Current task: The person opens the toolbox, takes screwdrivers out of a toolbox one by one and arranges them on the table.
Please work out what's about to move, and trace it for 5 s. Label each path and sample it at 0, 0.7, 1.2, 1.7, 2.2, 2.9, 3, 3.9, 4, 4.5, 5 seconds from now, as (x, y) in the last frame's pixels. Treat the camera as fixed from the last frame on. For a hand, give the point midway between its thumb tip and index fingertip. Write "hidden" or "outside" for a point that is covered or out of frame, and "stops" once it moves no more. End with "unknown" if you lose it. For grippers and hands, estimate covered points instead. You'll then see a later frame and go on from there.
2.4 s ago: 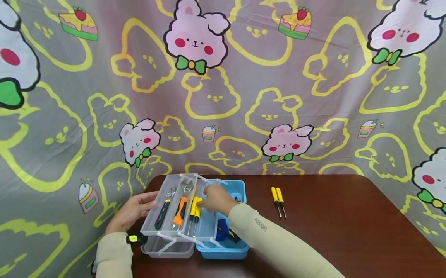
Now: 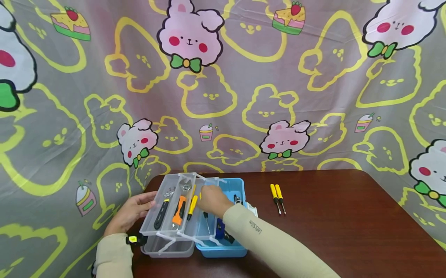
yellow-handled screwdriver: (205, 212) (205, 207) (205, 206) (206, 203) (208, 201) (212, 198) (212, 197) (221, 189) (223, 188) (233, 187) (239, 184)
right hand: (200, 203) (199, 194) (201, 191) (203, 187) (205, 185) (209, 181) (209, 180) (218, 173) (220, 172) (230, 171) (238, 168)

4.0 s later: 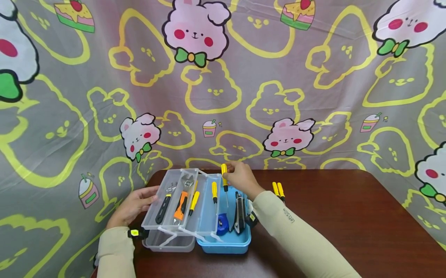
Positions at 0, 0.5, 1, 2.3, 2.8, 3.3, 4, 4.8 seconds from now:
yellow-handled screwdriver: (226, 185) (236, 184) (242, 182) (266, 183) (271, 184) (279, 185) (285, 188) (287, 193)
right hand: (223, 169) (233, 168) (240, 166) (264, 168) (270, 170) (277, 170) (283, 174) (285, 181)

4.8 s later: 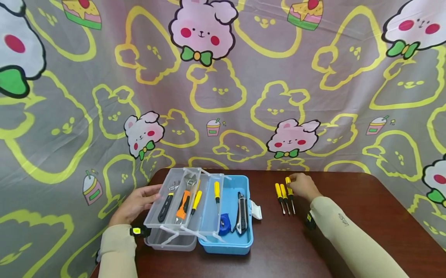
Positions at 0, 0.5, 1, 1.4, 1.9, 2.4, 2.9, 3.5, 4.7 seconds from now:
right hand: (288, 182) (290, 186) (290, 188) (290, 188) (289, 190) (290, 190) (291, 188) (283, 181) (256, 178)

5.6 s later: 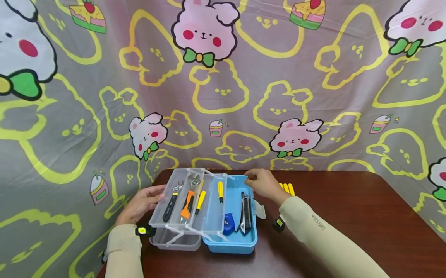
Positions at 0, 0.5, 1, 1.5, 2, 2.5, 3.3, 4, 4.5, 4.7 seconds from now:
right hand: (244, 179) (230, 182) (222, 185) (218, 187) (214, 187) (212, 190) (211, 191) (210, 190) stops

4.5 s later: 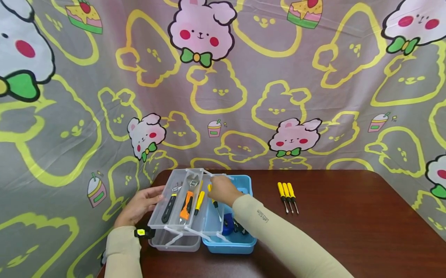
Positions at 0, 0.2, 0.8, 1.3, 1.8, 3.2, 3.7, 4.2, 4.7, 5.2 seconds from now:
yellow-handled screwdriver: (215, 202) (214, 202) (213, 197) (214, 194) (216, 194) (228, 181) (240, 180) (250, 178) (256, 178) (267, 180)
right hand: (208, 190) (208, 188) (206, 184) (208, 180) (209, 178) (224, 165) (236, 164) (246, 163) (252, 163) (264, 165)

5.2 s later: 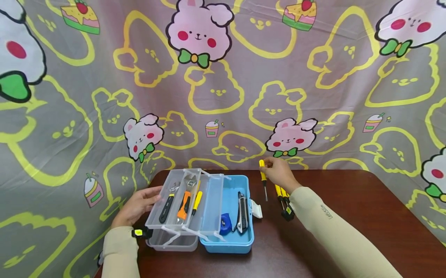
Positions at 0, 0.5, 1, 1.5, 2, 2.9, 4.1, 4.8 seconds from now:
yellow-handled screwdriver: (264, 180) (273, 180) (280, 182) (288, 187) (292, 189) (294, 194) stops
right hand: (261, 165) (270, 166) (278, 169) (285, 173) (289, 176) (291, 182) (292, 186) (291, 181)

